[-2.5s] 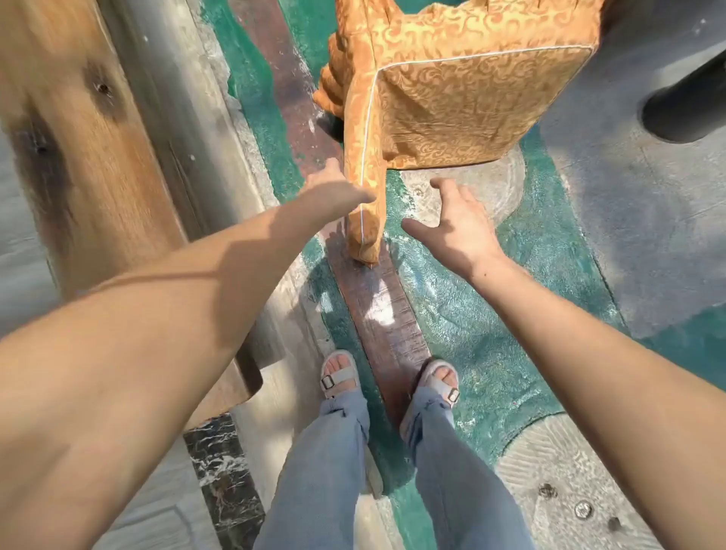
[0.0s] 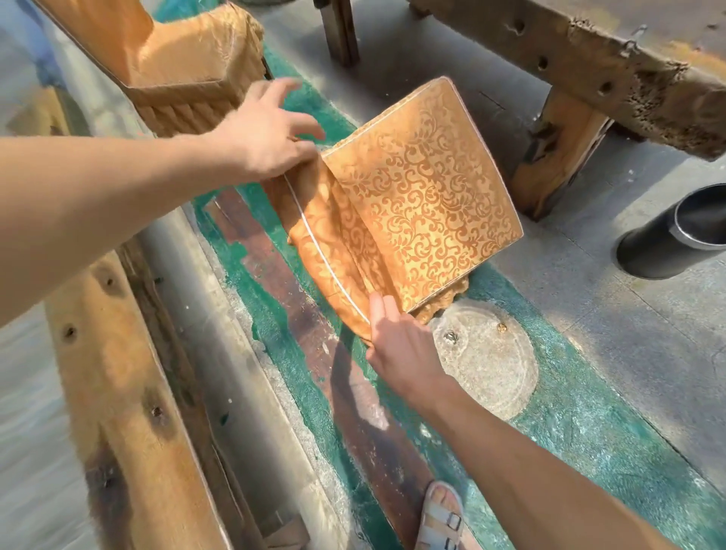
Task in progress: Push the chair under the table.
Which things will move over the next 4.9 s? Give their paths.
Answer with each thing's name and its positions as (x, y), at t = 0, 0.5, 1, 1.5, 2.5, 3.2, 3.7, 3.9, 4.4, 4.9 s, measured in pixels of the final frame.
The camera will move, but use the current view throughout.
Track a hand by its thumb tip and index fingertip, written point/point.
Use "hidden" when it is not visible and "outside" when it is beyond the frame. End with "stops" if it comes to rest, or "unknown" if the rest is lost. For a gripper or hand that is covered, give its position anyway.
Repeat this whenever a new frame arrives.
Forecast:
orange fabric-covered chair: (391, 215) (348, 163) (311, 130) (303, 120) (316, 114) (387, 83) (428, 69) (442, 60) (454, 57) (463, 53)
left hand: (316, 147)/(327, 143) (260, 151)/(288, 141) (226, 119)/(260, 104) (212, 104)/(243, 93) (232, 77)/(258, 73) (317, 29)/(345, 29) outside outside outside outside
right hand: (384, 346)/(376, 307) (332, 249)/(323, 211) (286, 182)/(277, 149) (264, 152)/(257, 119) (295, 145)/(298, 114) (390, 61)/(391, 49) (466, 26)/(459, 5) (482, 6)/outside outside outside

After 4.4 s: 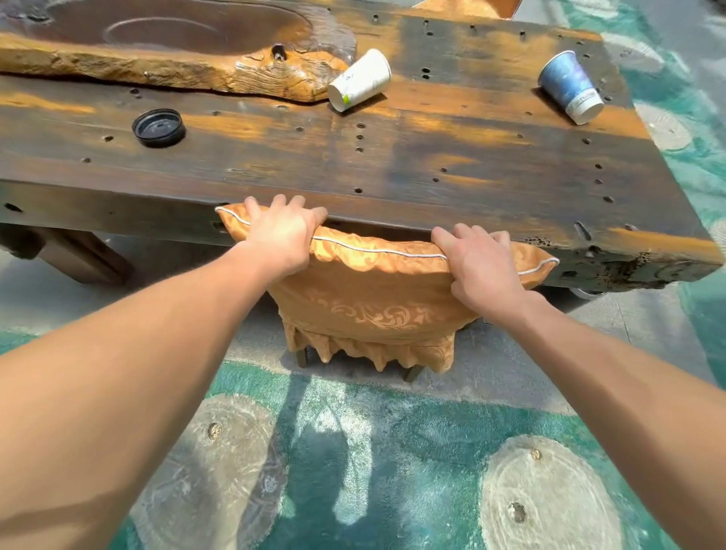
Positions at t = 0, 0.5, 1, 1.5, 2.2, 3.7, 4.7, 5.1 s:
orange fabric-covered chair: (374, 295) (387, 292) (184, 325) stops
left hand: (298, 250)/(317, 226) (224, 326)/(265, 252) unknown
right hand: (473, 275)/(444, 249) (458, 269)/(452, 244) unknown

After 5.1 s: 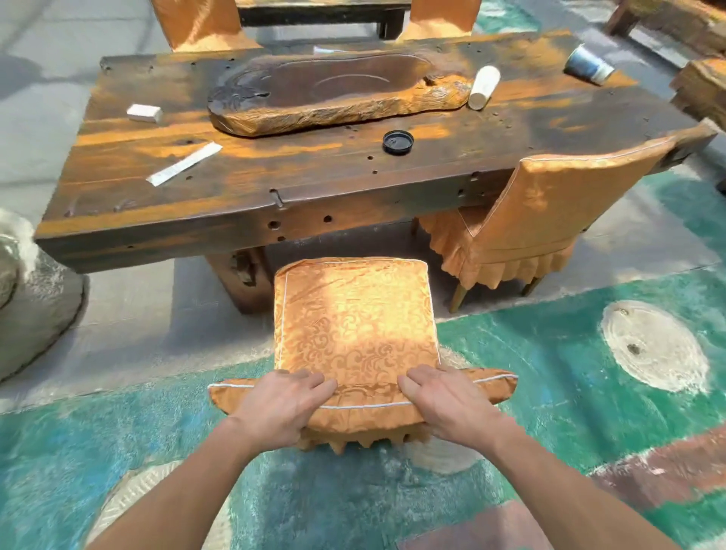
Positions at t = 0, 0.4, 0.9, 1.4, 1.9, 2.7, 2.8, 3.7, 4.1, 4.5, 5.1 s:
orange fabric-covered chair: (357, 357) (368, 307) (381, 260) (381, 234) (382, 229) (344, 209) stops
left hand: (292, 418)/(315, 401) (319, 321)/(335, 308) (339, 246)/(351, 230) (344, 221)/(356, 199) (344, 225)/(355, 199) (117, 227)/(114, 183) (42, 235)/(34, 194) outside outside outside outside
right hand: (432, 415)/(415, 394) (428, 322)/(421, 298) (435, 232)/(415, 216) (427, 200)/(412, 184) (431, 202)/(411, 183) (266, 201)/(267, 192) (197, 192)/(205, 179) outside outside outside outside

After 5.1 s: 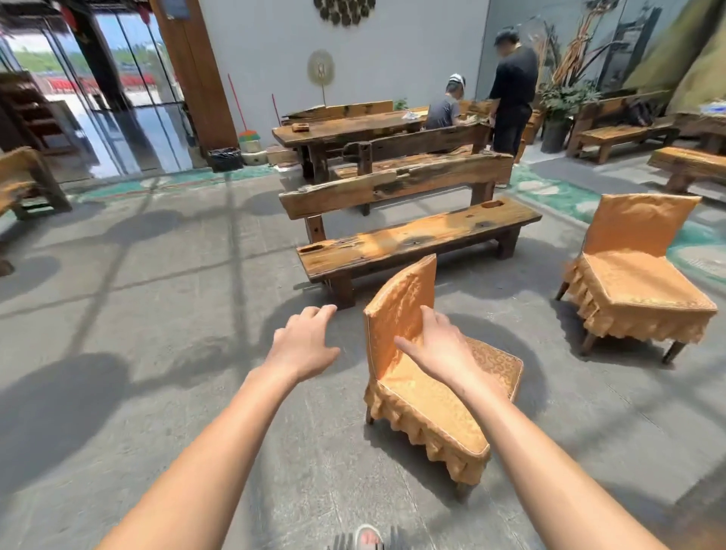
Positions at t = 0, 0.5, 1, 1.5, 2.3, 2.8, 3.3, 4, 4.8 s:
orange fabric-covered chair: (431, 380) (431, 380) (431, 380) (431, 380) (424, 343) (429, 338) (451, 330) (498, 332) (597, 341)
left hand: (336, 348)/(334, 305) (335, 246)/(339, 224) (349, 232)/(366, 219) (366, 248)/(387, 242) (402, 270)/(423, 277) (418, 278)/(422, 283) (433, 286)/(440, 288) (487, 299)/(491, 306) (591, 323)/(596, 329)
right hand: (396, 336)/(426, 305) (372, 263)/(393, 254) (364, 259)/(385, 258) (367, 287)/(393, 287) (378, 304)/(393, 299) (387, 311)/(401, 306) (410, 317)/(424, 314) (459, 339)/(478, 333) (545, 357)/(573, 355)

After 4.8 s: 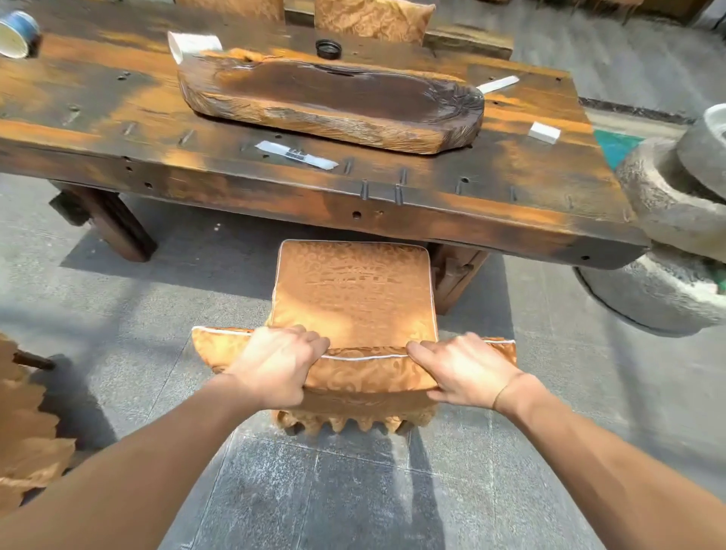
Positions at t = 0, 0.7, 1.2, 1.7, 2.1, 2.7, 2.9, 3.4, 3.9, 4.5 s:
orange fabric-covered chair: (354, 340) (360, 283) (361, 262) (360, 258) (253, 280) stops
left hand: (298, 376)/(314, 360) (316, 235)/(331, 217) (318, 207)/(333, 191) (309, 211)/(328, 174) outside unknown
right hand: (432, 396)/(419, 352) (411, 258)/(410, 227) (411, 236)/(407, 200) (385, 222)/(386, 201) (114, 186)/(126, 131) unknown

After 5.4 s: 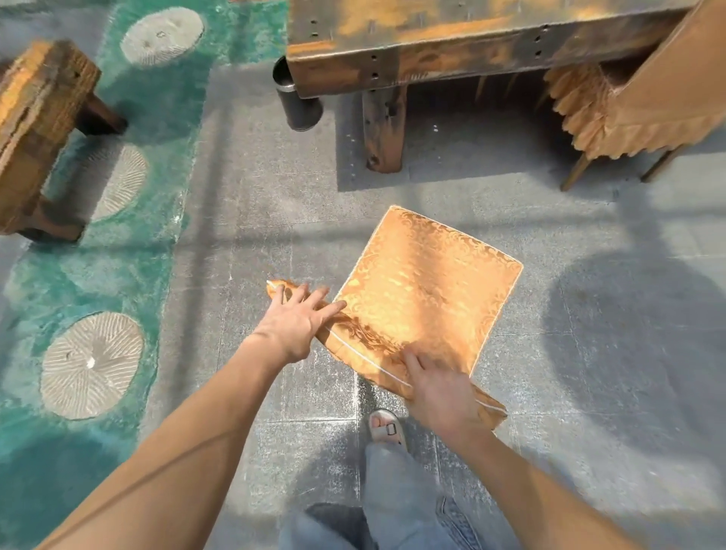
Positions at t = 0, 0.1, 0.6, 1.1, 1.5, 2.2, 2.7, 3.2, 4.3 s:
orange fabric-covered chair: (403, 312) (402, 311) (412, 315) (413, 316) (422, 316) (470, 247) (481, 201) (493, 164) (498, 121)
left hand: (299, 335)/(342, 293) (301, 338)/(341, 298) (321, 343)/(363, 304) (321, 330)/(340, 319) (337, 329)/(355, 312) (445, 239)/(457, 226) (472, 172)/(485, 161) (505, 109)/(513, 99) (517, 39)/(523, 30)
right hand: (418, 398)/(408, 362) (416, 404)/(413, 367) (414, 400)/(419, 374) (401, 392)/(414, 373) (426, 382)/(434, 357) (539, 264)/(538, 235) (575, 180)/(553, 163) (593, 112)/(574, 98) (595, 28)/(584, 19)

